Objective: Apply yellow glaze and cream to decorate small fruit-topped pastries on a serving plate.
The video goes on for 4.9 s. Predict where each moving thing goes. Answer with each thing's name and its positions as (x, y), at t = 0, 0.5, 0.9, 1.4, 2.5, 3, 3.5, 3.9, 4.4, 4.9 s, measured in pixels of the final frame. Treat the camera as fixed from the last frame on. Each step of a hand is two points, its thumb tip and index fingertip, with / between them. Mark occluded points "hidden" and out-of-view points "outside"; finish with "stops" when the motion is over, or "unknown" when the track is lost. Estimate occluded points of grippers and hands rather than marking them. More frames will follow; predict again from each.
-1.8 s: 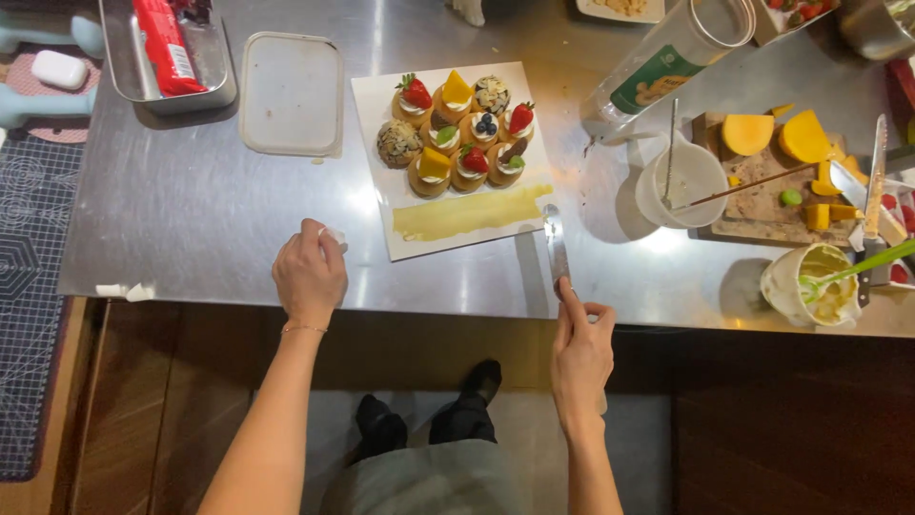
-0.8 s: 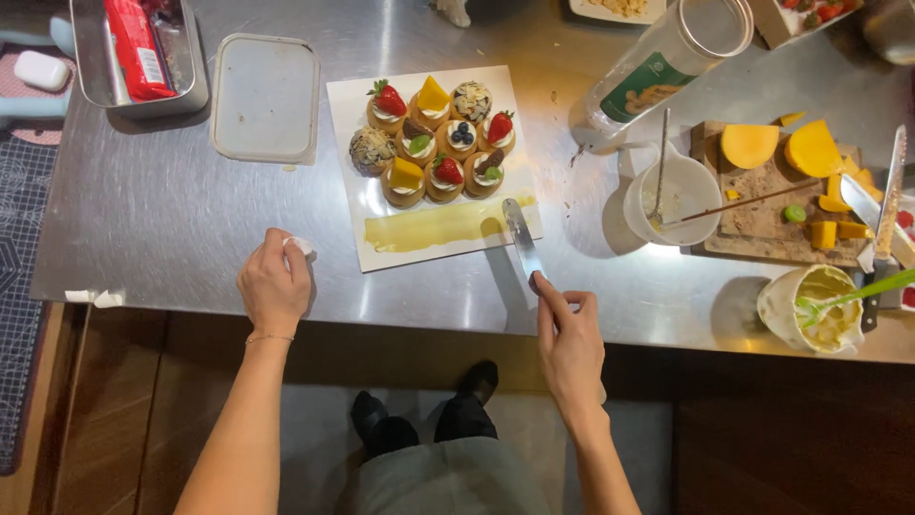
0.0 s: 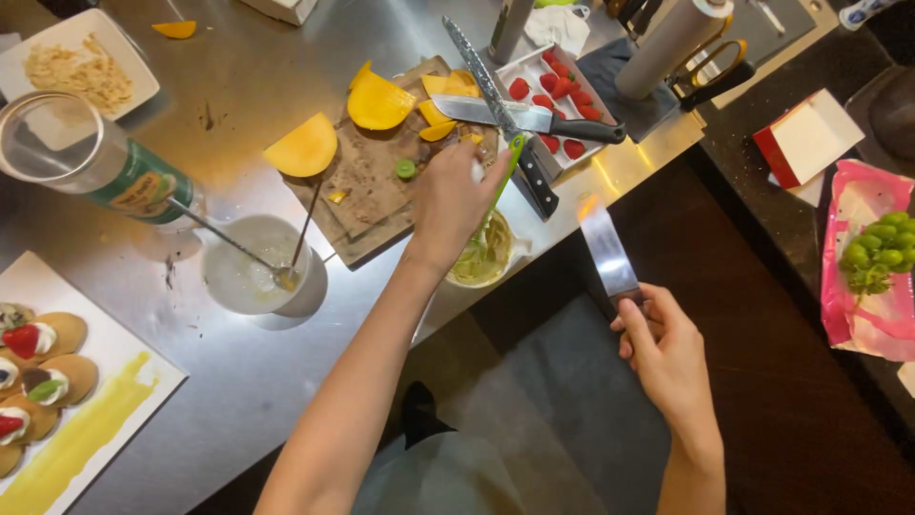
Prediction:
metal offset spatula with wooden handle: (629, 300) (624, 298) (585, 274) (565, 275) (223, 371) (214, 373) (219, 365) (222, 358) (201, 371) (56, 485)
small green silicone spatula: (495, 197) (456, 228) (440, 229) (433, 223) (379, 233) stops
crumpled white tissue: (476, 170) (413, 225) (394, 232) (393, 232) (140, 462) hidden hidden hidden outside outside
left hand: (506, 157)/(476, 164) (450, 207)/(438, 211) (424, 214)/(412, 218) (422, 211)/(412, 216) (136, 440)/(134, 455) (124, 435)/(120, 454) (123, 436)/(120, 455) (55, 486)/(73, 492) outside outside
right hand: (622, 304)/(618, 290) (623, 296)/(616, 280) (572, 273)/(556, 257) (554, 267)/(541, 258) (216, 387)/(200, 359) (210, 388)/(195, 360) (211, 378)/(202, 350) (219, 369)/(209, 340) (200, 381)/(189, 351) (65, 495)/(45, 465)

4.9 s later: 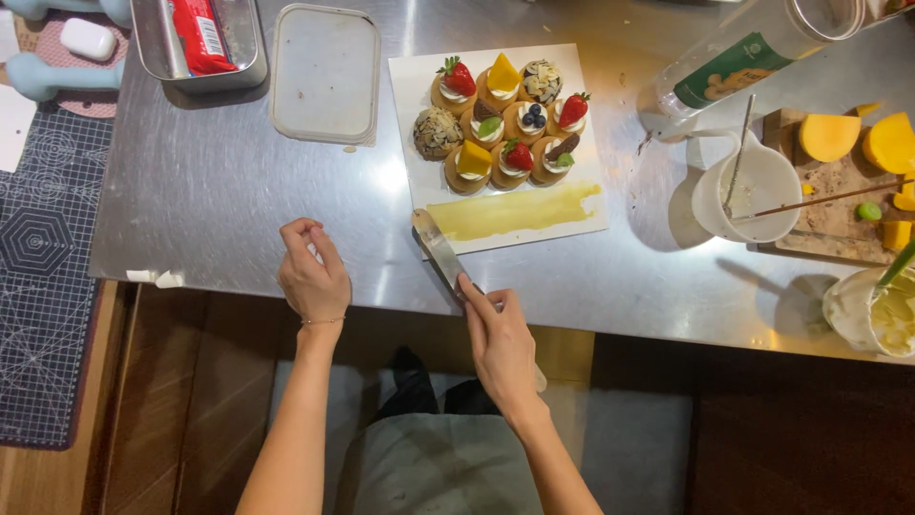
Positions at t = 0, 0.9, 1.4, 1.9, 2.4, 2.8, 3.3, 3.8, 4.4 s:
metal offset spatula with wooden handle: (472, 296) (542, 283) (632, 274) (608, 266) (538, 276) (447, 295) (480, 288) (552, 280) (633, 270)
right hand: (475, 308)/(470, 276) (533, 296)/(533, 262) (622, 280)/(628, 255) (600, 273)/(603, 246) (531, 284)/(533, 255) (435, 309)/(434, 276) (472, 304)/(471, 269) (542, 294)/(542, 260) (627, 281)/(633, 252)

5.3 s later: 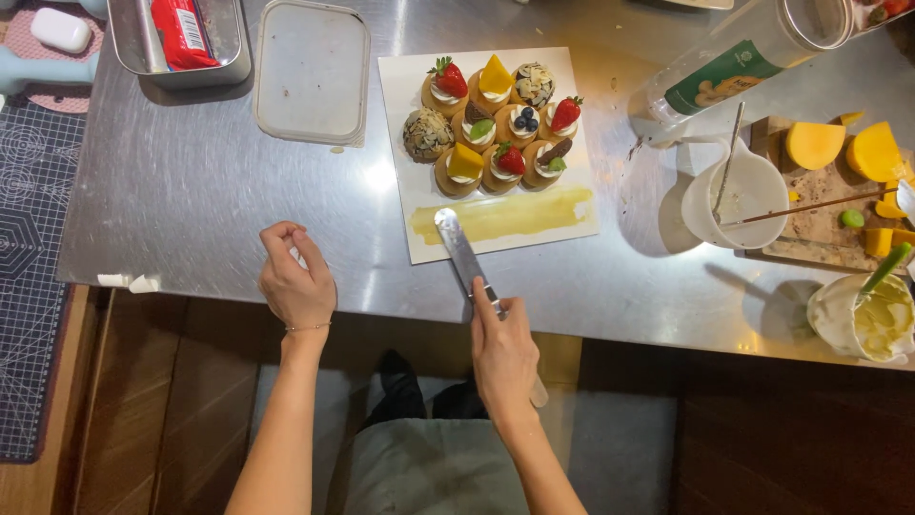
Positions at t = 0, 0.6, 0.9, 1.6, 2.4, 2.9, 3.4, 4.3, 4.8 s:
metal offset spatula with wooden handle: (486, 298) (476, 300) (487, 298) (621, 291) (697, 416) (700, 420) (636, 401) outside outside
small green silicone spatula: (878, 275) (878, 275) (878, 275) (878, 275) (878, 275) (878, 275) (878, 275) (878, 275) (908, 275)
crumpled white tissue: (296, 255) (295, 256) (297, 256) (405, 273) (509, 289) (446, 205) (531, 248) (700, 332) (813, 260)
left hand: (299, 231)/(293, 230) (297, 232)/(292, 231) (300, 232)/(295, 232) (291, 245)/(284, 242) (507, 290)/(498, 271) (441, 207)/(444, 204) (527, 280)/(540, 274) (705, 326)/(701, 321) (843, 245)/(816, 246)
right hand: (477, 313)/(479, 279) (471, 318)/(468, 284) (478, 317)/(476, 280) (608, 300)/(613, 269) (699, 424)/(699, 394) (698, 433)/(700, 408) (640, 411)/(633, 381) outside (908, 342)/(903, 342)

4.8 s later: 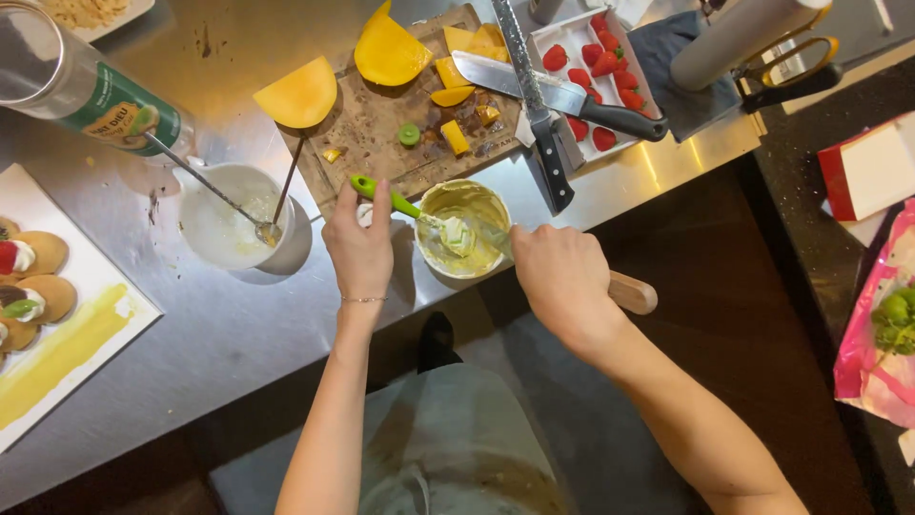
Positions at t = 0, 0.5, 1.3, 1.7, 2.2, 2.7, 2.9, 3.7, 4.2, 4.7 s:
metal offset spatula with wooden handle: (558, 266) (549, 252) (589, 231) (545, 223) (544, 236) (602, 208) (560, 211) (529, 230) (576, 290) (106, 390)
small green silicone spatula: (407, 209) (401, 196) (409, 249) (396, 258) (390, 264) (415, 263) (423, 253) (426, 255) (423, 242) (423, 242)
crumpled white tissue: (365, 215) (362, 213) (372, 275) hidden hidden hidden hidden (392, 298) (371, 319) outside
left hand: (381, 184)/(376, 191) (380, 181)/(375, 190) (406, 293)/(409, 267) (388, 298)/(390, 276) (385, 305)/(387, 282) (415, 310)/(420, 285) (433, 292)/(428, 265) (419, 276)/(409, 255) (401, 308)/(373, 268) outside
right hand: (530, 246)/(532, 246) (526, 238)/(529, 241) (553, 231)/(545, 207) (522, 220)/(502, 211) (532, 237)/(491, 215) (555, 221)/(539, 191) (511, 209)/(513, 191) (491, 223)/(499, 208) (568, 290)/(556, 272) (115, 412)/(96, 376)

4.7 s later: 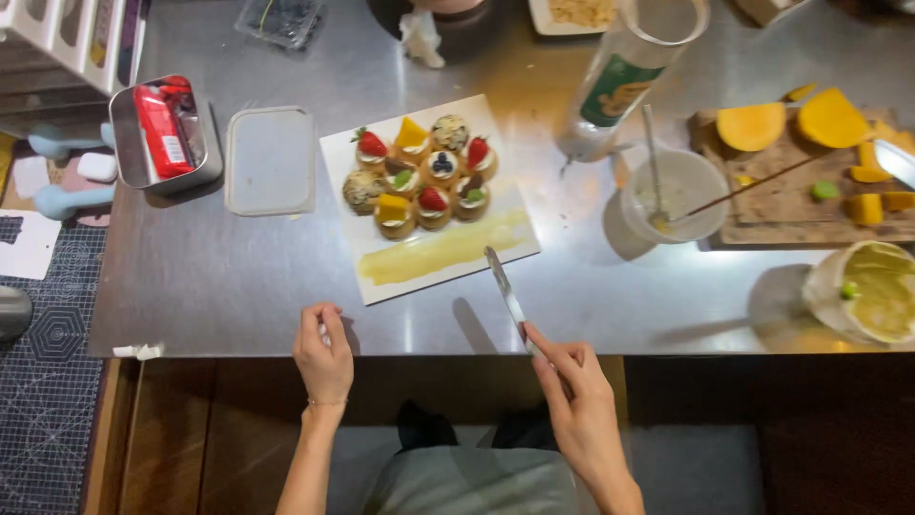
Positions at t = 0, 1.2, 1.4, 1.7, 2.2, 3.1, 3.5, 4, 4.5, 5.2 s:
metal offset spatula with wooden handle: (532, 343) (465, 285) (477, 283) (502, 286) (526, 280) (429, 285) (415, 289) (420, 292) (485, 280) (538, 278)
crumpled white tissue: (325, 332) (295, 267) (295, 268) (295, 268) (297, 269) (288, 267) (291, 267) (292, 269) stops
left hand: (327, 310)/(332, 310) (305, 245)/(304, 252) (304, 245)/(304, 252) (306, 245)/(305, 252) (307, 247)/(306, 252) (298, 243)/(298, 249) (298, 242)/(299, 251) (301, 245)/(301, 252) (302, 247)/(302, 254) (308, 246)/(307, 255)
right hand: (536, 365)/(523, 329) (449, 293)/(453, 265) (461, 290)/(468, 264) (487, 291)/(494, 266) (515, 283)/(524, 260) (419, 296)/(421, 267) (402, 307)/(403, 274) (407, 305)/(405, 272) (472, 292)/(476, 265) (530, 281)/(536, 257)

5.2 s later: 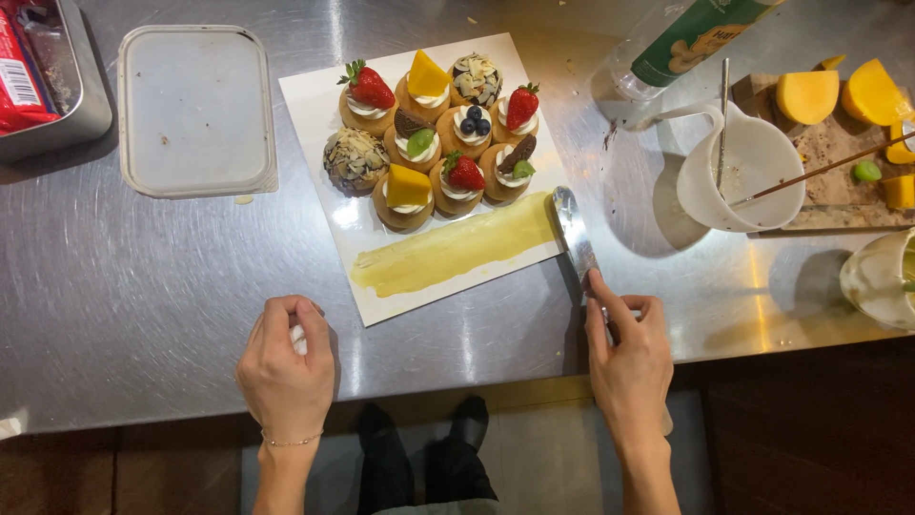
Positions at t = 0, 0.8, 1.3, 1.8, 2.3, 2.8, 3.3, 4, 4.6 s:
metal offset spatula with wooden handle: (603, 300) (500, 336) (402, 376) (442, 355) (520, 332) (609, 299) (605, 294) (481, 347) (462, 450)
crumpled white tissue: (299, 338) (294, 339) (274, 349) (268, 359) (276, 361) (282, 356) (280, 357) (271, 358) (240, 355)
left hand: (307, 304)/(307, 313) (300, 305)/(301, 314) (284, 313)/(288, 319) (270, 321)/(280, 325) (278, 320)/(285, 325) (284, 315)/(290, 322) (282, 316)/(288, 323) (274, 318)/(282, 325) (229, 368)/(210, 342)
right hand: (593, 305)/(596, 274) (485, 350)/(486, 314) (401, 390)/(391, 347) (431, 377)/(422, 334) (505, 354)/(500, 313) (594, 315)/(594, 281) (596, 306)/(596, 272) (469, 368)/(463, 322) (457, 475)/(453, 435)

